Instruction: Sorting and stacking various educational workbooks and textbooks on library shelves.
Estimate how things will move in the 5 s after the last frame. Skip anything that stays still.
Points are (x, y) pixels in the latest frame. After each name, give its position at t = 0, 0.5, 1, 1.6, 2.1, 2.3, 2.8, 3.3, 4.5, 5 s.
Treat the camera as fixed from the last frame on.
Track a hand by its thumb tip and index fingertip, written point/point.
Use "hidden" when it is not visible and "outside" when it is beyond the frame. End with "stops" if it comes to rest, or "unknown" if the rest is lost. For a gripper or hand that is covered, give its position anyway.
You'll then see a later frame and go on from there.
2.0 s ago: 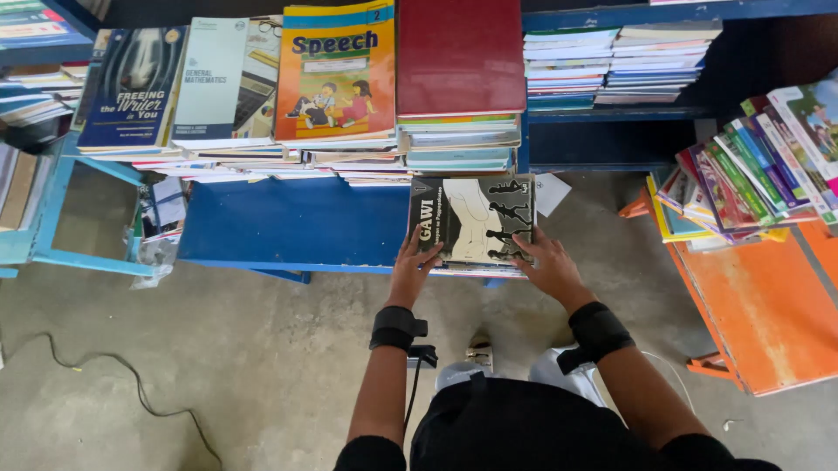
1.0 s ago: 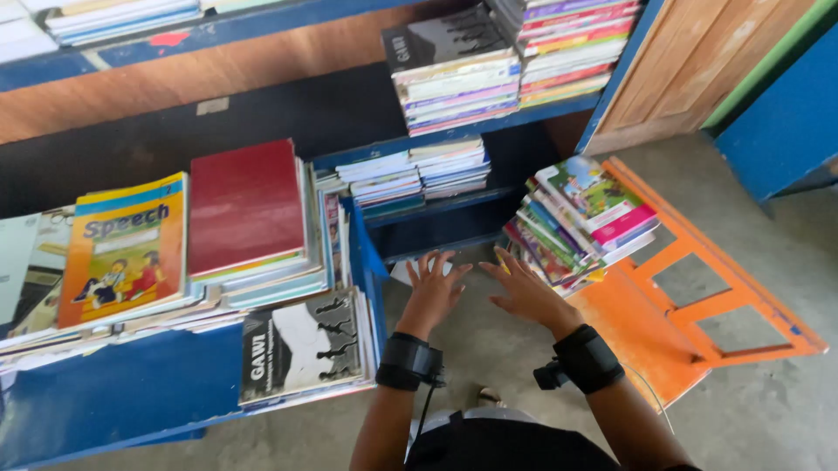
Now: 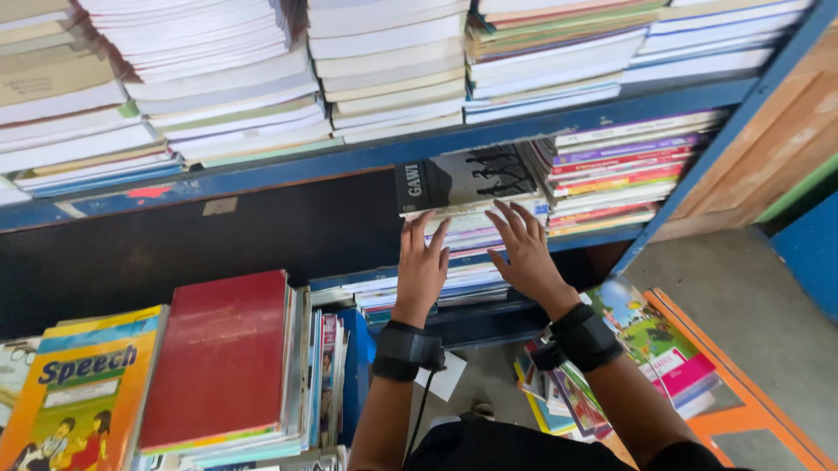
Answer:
grey and white GAWI book: (467, 179) (468, 183) (460, 207) (449, 359) (356, 463) outside outside outside stops
left hand: (447, 251)/(448, 220) (436, 217)/(437, 193) (428, 244)/(435, 226) (411, 396)/(419, 378) outside outside outside outside (455, 350)/(461, 328) (427, 213)/(412, 184)
right hand: (491, 253)/(488, 213) (486, 207)/(483, 181) (520, 232)/(504, 203) (520, 377)/(497, 351) outside/(400, 453) outside outside outside (511, 368)/(505, 330) (471, 220)/(476, 173)

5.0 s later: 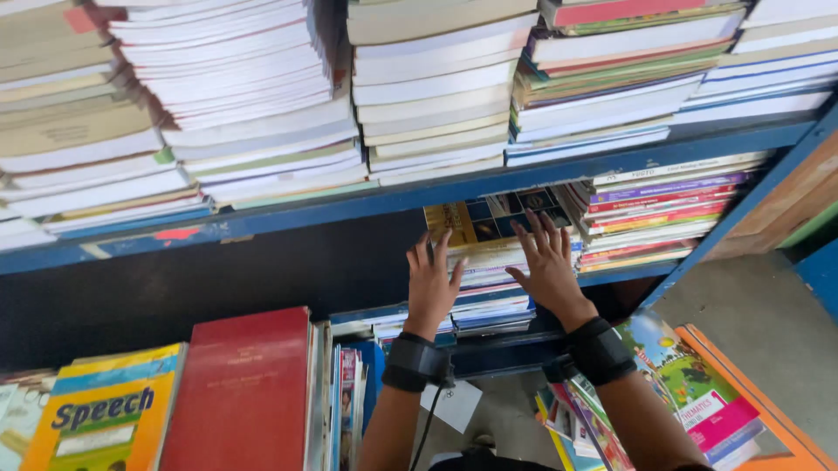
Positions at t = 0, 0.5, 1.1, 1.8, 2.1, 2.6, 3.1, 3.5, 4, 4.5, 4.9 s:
yellow Science and Technology textbook: (495, 217) (495, 226) (505, 279) outside outside outside outside outside outside outside outside
left hand: (464, 262)/(449, 233) (445, 235)/(433, 214) (449, 310)/(442, 283) outside outside outside outside outside outside outside outside
right hand: (508, 269)/(516, 221) (512, 260)/(514, 214) (544, 327)/(535, 300) outside outside outside outside outside outside outside outside

